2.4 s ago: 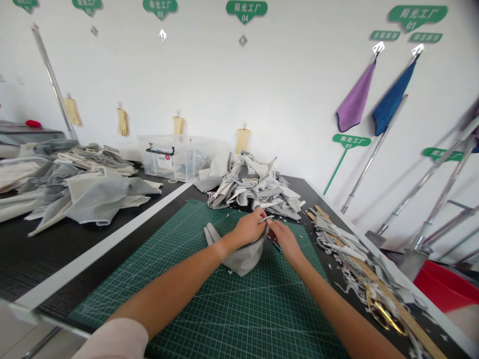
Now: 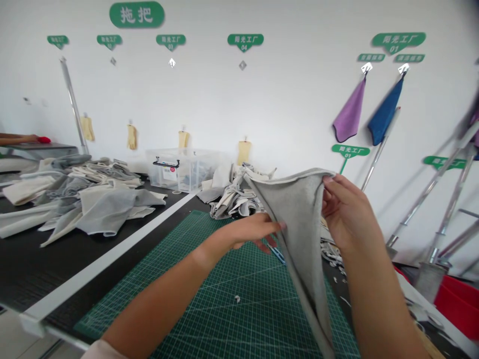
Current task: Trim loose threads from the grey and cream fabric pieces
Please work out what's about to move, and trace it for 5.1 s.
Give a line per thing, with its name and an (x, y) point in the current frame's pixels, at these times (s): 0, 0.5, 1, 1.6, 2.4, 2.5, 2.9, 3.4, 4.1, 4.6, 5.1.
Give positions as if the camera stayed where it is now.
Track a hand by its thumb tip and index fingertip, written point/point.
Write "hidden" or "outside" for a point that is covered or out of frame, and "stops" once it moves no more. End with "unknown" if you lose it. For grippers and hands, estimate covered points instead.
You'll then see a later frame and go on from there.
grey fabric piece: (299, 224) (262, 196) (249, 218) (265, 210) (260, 220) (261, 220) (269, 212) (268, 218) (270, 220) (271, 214) (273, 222)
left hand: (287, 226)/(288, 232) (259, 198)/(258, 202) (254, 204)/(253, 199) (250, 203)/(250, 198) (249, 195)/(245, 197) (247, 193)/(244, 195) (252, 193)/(254, 197) (254, 190)/(251, 199) (246, 187)/(243, 195) (243, 190)/(245, 190) (248, 186)/(247, 189)
right hand: (323, 179)/(327, 179) (279, 193)/(278, 201) (262, 214)/(262, 204) (280, 202)/(281, 213) (289, 203)/(284, 198) (290, 203)/(285, 198) (298, 201)/(296, 199) unknown

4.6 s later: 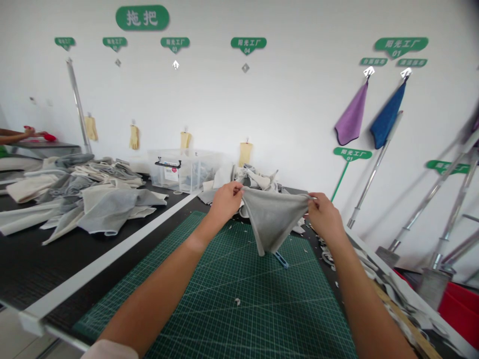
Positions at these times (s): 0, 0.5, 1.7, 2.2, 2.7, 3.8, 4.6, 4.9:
grey fabric piece: (272, 216) (273, 224) (268, 244) hidden hidden (129, 211) (134, 211) (134, 211)
grey fabric piece: (215, 183) (215, 183) (215, 183) (215, 183) (215, 183) (215, 183) (213, 198) (210, 170)
left hand: (244, 191)/(246, 192) (249, 188)/(248, 191) (254, 203)/(254, 205) unknown
right hand: (309, 202)/(307, 196) (306, 198)/(303, 195) (291, 202)/(285, 200) (293, 218)/(285, 222) (294, 222)/(288, 229) (282, 236)/(279, 246) (280, 237)/(278, 246) (278, 233)/(276, 241)

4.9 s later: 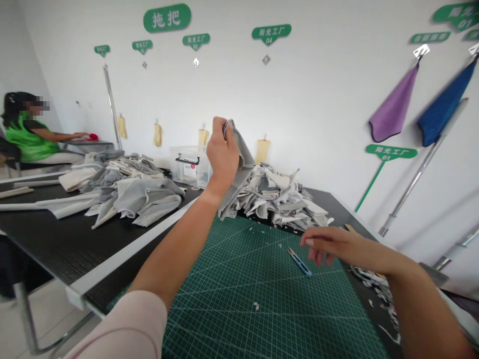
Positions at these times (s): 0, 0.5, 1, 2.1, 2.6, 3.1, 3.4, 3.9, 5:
grey fabric piece: (239, 168) (286, 240) (297, 253) (286, 284) (283, 291) (282, 299) (283, 299) (293, 310) (339, 238)
left hand: (233, 129)/(236, 129) (297, 175)/(297, 183) (309, 222)/(307, 214) (335, 232)/(327, 232) (330, 233)/(324, 228) (321, 230)/(330, 234) (320, 229)/(322, 245) (324, 237)/(326, 253) (277, 164)/(279, 169)
right hand: (309, 241)/(303, 249) (298, 237)/(287, 219) (311, 258)/(319, 232) (327, 245)/(317, 236) (321, 241)/(311, 247) (333, 230)/(307, 244) (325, 234)/(310, 248) (329, 233)/(314, 244) (419, 209)/(411, 215)

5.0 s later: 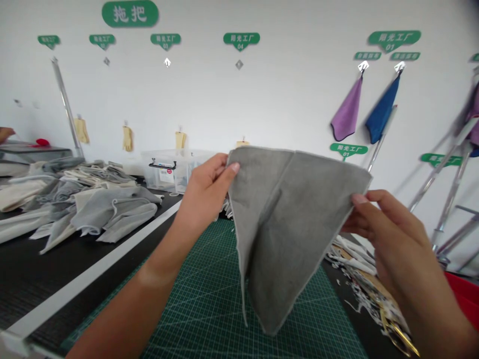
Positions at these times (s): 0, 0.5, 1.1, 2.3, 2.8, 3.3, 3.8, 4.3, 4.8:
grey fabric piece: (292, 229) (294, 263) (242, 306) (241, 291) (241, 290) (242, 294) (241, 300) (241, 305) (240, 307)
left hand: (239, 166)/(243, 171) (225, 143)/(229, 150) (226, 235)/(225, 235) stops
right hand: (354, 197)/(351, 203) (406, 204)/(382, 194) (292, 260)/(291, 259) (286, 270)/(288, 268) (288, 260)/(291, 270) (285, 261)/(292, 264) (286, 263)/(288, 255) (281, 263)/(282, 255) (282, 257)/(278, 253)

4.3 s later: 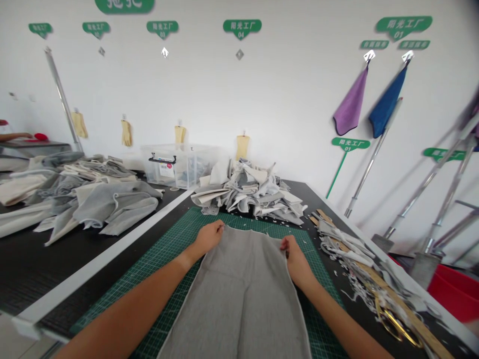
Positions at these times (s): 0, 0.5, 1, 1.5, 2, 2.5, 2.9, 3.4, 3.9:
grey fabric piece: (241, 294) (240, 297) (240, 297) (241, 296) (235, 297) (234, 302) (233, 308) stops
blue thread snips: hidden hidden hidden (301, 245) (242, 221) (237, 224) (235, 224) stops
right hand: (280, 255)/(282, 248) (281, 249)/(277, 246) (277, 244)/(274, 241) (303, 248)/(304, 249) (245, 223)/(246, 227) (239, 225)/(239, 231) (237, 225)/(238, 232) stops

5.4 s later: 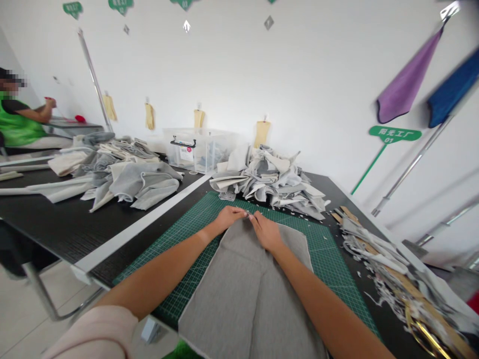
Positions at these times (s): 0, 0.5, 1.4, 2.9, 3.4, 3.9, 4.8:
grey fabric piece: (249, 289) (248, 287) (263, 288) (267, 294) stops
blue thread snips: (251, 215) (261, 209) (315, 235) (315, 232) (315, 232) (312, 235) (311, 233)
left hand: (247, 214)/(248, 215) (245, 212)/(247, 215) (296, 234)/(297, 226) (302, 229)/(301, 225) (302, 232)/(301, 229) (306, 229)/(305, 230) (305, 227)/(306, 230)
right hand: (252, 217)/(254, 222) (263, 211)/(261, 219) (315, 235)/(315, 247) stops

